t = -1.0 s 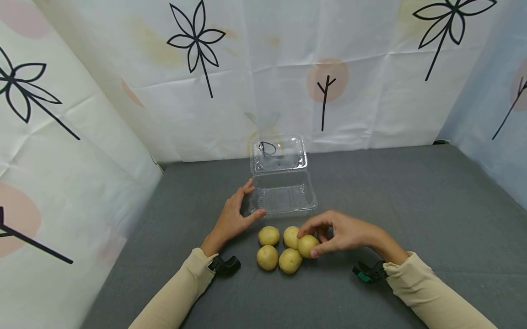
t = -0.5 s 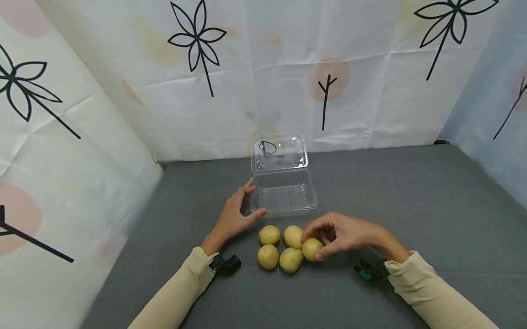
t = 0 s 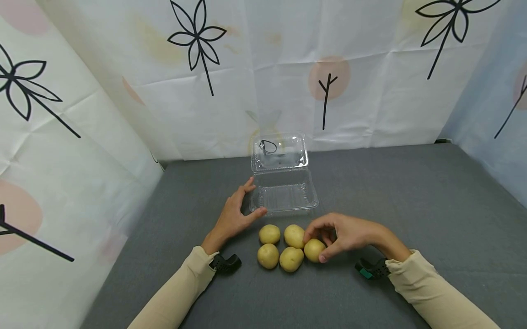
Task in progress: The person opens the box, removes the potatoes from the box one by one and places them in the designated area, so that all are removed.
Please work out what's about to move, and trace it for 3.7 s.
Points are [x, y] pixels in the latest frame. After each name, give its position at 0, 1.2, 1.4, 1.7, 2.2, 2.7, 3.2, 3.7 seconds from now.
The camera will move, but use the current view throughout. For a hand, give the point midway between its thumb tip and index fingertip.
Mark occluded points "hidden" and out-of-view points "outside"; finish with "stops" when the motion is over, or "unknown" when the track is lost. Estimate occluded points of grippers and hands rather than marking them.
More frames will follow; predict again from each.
right hand: [312, 254] [314, 259] [314, 259] [315, 258] [315, 256] [315, 247] [315, 242] [316, 229]

